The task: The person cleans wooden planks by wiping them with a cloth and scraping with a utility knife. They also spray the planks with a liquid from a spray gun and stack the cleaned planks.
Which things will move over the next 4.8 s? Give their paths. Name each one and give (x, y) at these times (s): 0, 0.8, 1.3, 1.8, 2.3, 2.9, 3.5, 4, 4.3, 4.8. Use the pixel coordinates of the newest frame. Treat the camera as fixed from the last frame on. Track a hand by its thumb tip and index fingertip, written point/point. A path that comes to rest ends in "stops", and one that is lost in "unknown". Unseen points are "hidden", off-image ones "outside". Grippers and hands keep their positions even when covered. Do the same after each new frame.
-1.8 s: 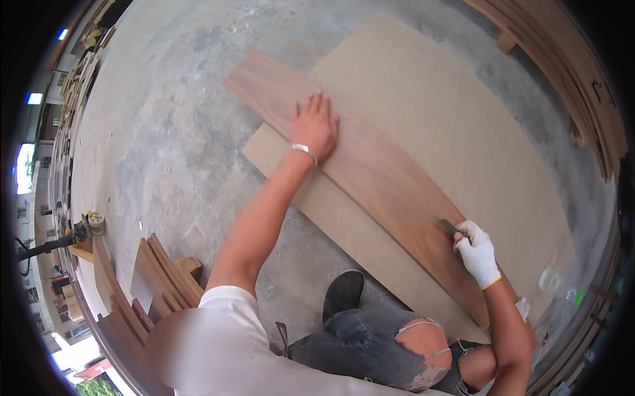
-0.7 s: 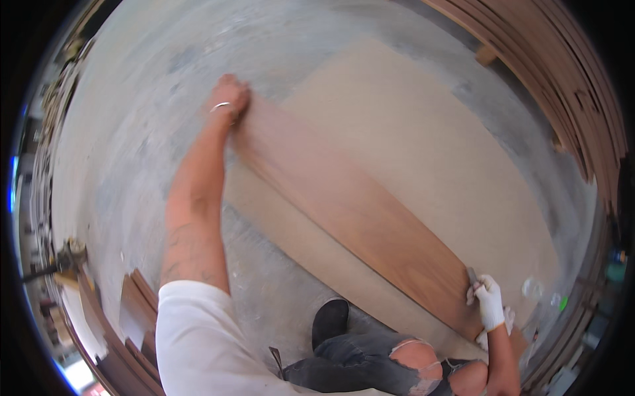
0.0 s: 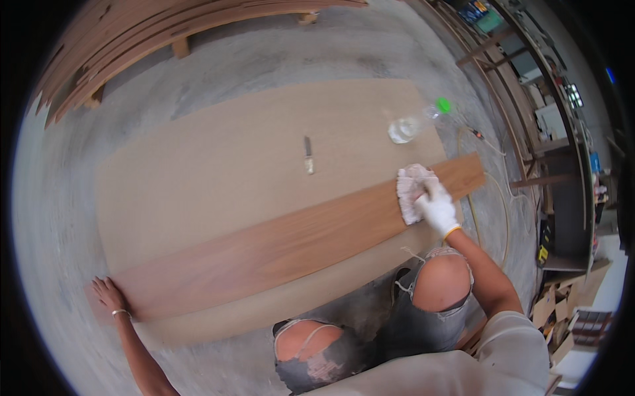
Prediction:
white wiping cloth: (414, 192) (483, 206) (480, 188) (481, 181) (453, 183) (455, 166) (461, 168) (466, 173) (424, 212) (370, 213)
clear bottle with green cap: (417, 121) (392, 112) (443, 144) (450, 156) (332, 170) (223, 162) (234, 153) stops
left hand: (107, 278)/(96, 276) (390, 124)/(374, 97) (406, 134)/(417, 132) (402, 148)/(411, 149) (287, 188)/(277, 166) (203, 169)/(182, 162) (264, 187)/(263, 178) (279, 141)/(283, 129) (266, 210)/(267, 206) (223, 240)/(218, 234)
right hand: (422, 194)/(424, 176) (466, 231)/(447, 208) (439, 197)/(432, 187) (444, 187)/(427, 174) (439, 188)/(425, 178) (401, 172)/(396, 159) (399, 177)/(404, 164) (442, 189)/(440, 181) (384, 246)/(378, 216) (344, 236)/(331, 214)

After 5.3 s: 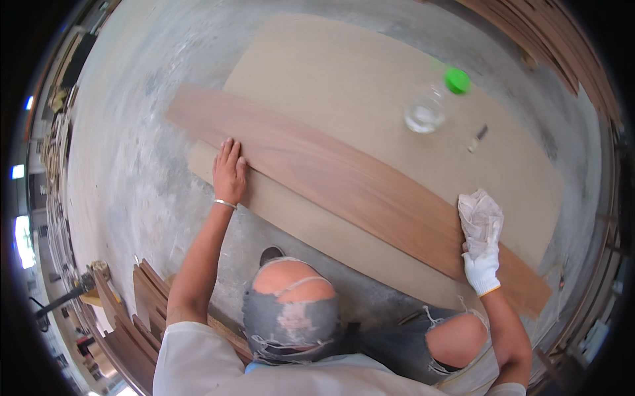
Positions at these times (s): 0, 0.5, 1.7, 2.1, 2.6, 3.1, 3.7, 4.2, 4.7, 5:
white wiping cloth: (480, 218) (317, 120) (209, 107) (221, 83) (205, 121) (207, 120) (217, 95) (203, 129) (207, 115) (217, 91)
left hand: (243, 158)/(238, 141) (259, 171)/(250, 146) (265, 178)/(265, 152) (268, 177)/(267, 147) (264, 176)/(265, 150) (259, 180)/(260, 152) (262, 177)/(261, 147) (266, 184)/(262, 154) (264, 181)/(263, 151) (262, 178)/(260, 147)
right hand: (466, 248)/(485, 219) (295, 141)/(278, 111) (179, 116)/(183, 106) (197, 102)/(192, 96) (185, 112)/(182, 114) (196, 112)/(193, 103) (195, 99)/(194, 93) (183, 131)/(183, 126) (188, 117)/(186, 109) (193, 98)/(192, 86)

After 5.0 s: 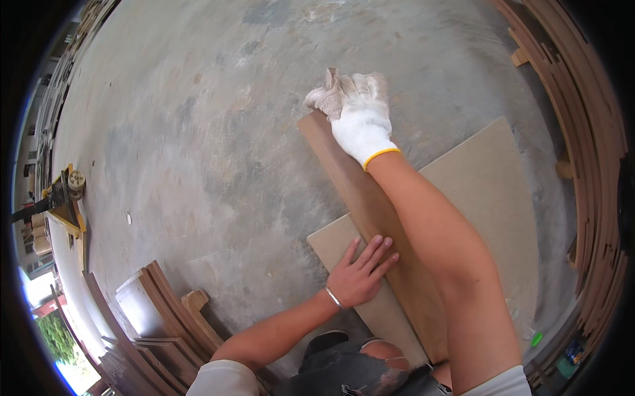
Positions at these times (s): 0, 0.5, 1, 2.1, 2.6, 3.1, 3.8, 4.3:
long brown wooden plank: (382, 220) (382, 220) (382, 220) (382, 220) (382, 220) (447, 319) (461, 342) hidden
white wiping cloth: (344, 94) (346, 188) (432, 359) outside (500, 348) stops
left hand: (373, 277)/(395, 254) (376, 282)/(385, 266) (358, 294)/(379, 288) (425, 364)/(460, 352) (429, 363)/(468, 349) (459, 371)/(474, 349) (452, 327)/(457, 322) unknown
right hand: (335, 104)/(337, 80) (344, 224)/(331, 202) (425, 377)/(422, 366) outside (487, 366)/(502, 365) (465, 387)/(474, 385) (475, 380)/(484, 378) unknown

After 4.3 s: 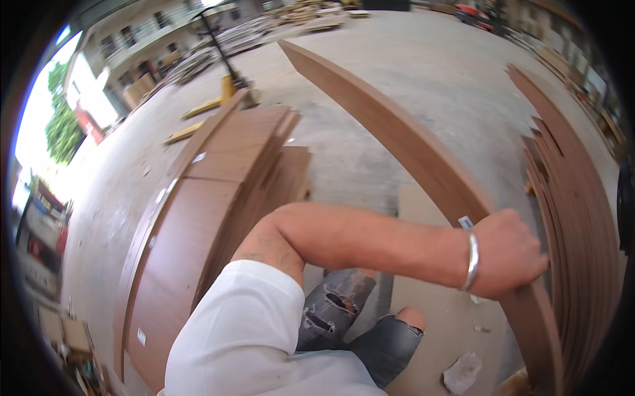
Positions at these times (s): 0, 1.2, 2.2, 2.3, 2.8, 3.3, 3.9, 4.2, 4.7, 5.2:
long brown wooden plank: (466, 208) (183, 221) (176, 228) (174, 226) (174, 223) (174, 221) (165, 222) (146, 228) (514, 275) (514, 275)
left hand: (503, 277)/(512, 264) (157, 224)/(155, 244) (209, 215)/(198, 198) (207, 213)/(203, 194) (203, 204)/(208, 186) (213, 160)/(196, 159) (277, 175)/(265, 178) (208, 194)/(189, 185) (184, 211)/(171, 200) (192, 169)/(190, 164)
right hand: outside/(551, 382) (397, 253)/(385, 238) (420, 294)/(414, 283) (418, 292)/(411, 283) (417, 291)/(409, 283) (413, 290)/(405, 283) (419, 292)/(412, 285) (421, 295)/(413, 288) (420, 302)/(413, 295) (455, 341)/(457, 332)

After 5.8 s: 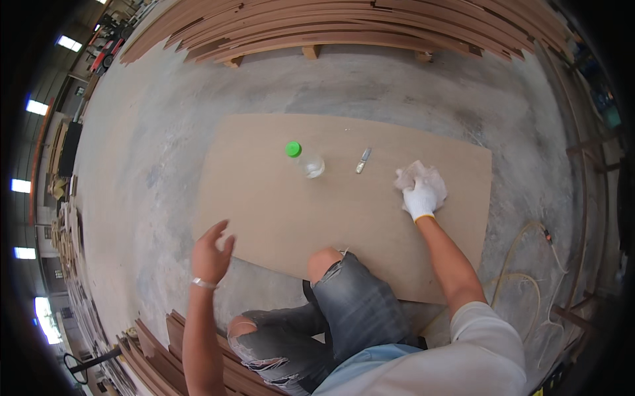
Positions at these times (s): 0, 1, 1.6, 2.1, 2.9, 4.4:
small utility knife: (363, 160) hidden (499, 327) hidden hidden hidden
white wiping cloth: (420, 183) (379, 177) (489, 334) hidden hidden hidden
clear bottle with green cap: (307, 160) (280, 248) (389, 323) hidden hidden hidden
yellow air spray gun with hose: hidden (450, 340) (450, 340) (450, 340) (450, 340) (438, 332)
left hand: (227, 242)/(220, 224) (297, 263)/(284, 243) (359, 325)/(357, 290) unknown
right hand: (400, 188)/(411, 175) (373, 183)/(380, 175) (484, 335)/(491, 329) unknown

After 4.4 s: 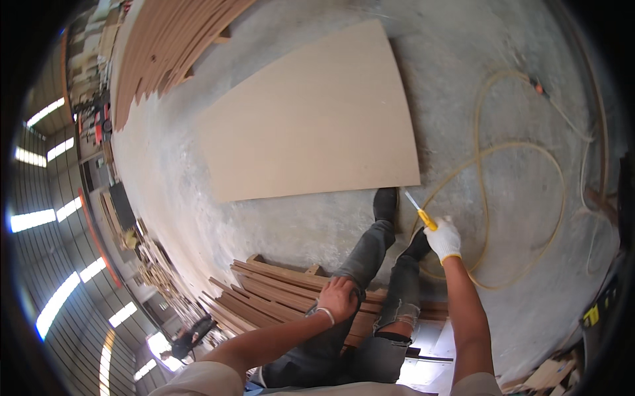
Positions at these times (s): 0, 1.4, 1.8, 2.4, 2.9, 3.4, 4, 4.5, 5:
yellow air spray gun with hose: (427, 219) (422, 178) (435, 182) (455, 131) (458, 188) (450, 219) (397, 233) (411, 252) (537, 279)
large beige fiberboard sheet: (313, 124) (313, 124) (313, 124) (331, 140) (318, 186) (329, 191) (318, 187) (249, 197) (249, 197)
left hand: (353, 294)/(353, 286) (367, 263)/(369, 261) (353, 229)/(356, 233) (304, 178)/(314, 179) (317, 221)/(325, 221) (314, 237)/(323, 237) (316, 238)/(325, 241) (387, 269)/(388, 271) (443, 224)/(450, 226)
right hand: (429, 227)/(437, 223) (412, 199)/(416, 200) (429, 204)/(426, 200) (445, 146)/(456, 136) (449, 203)/(455, 186) (443, 232)/(444, 217) (394, 238)/(404, 234) (415, 265)/(430, 259) (532, 315)/(533, 300)

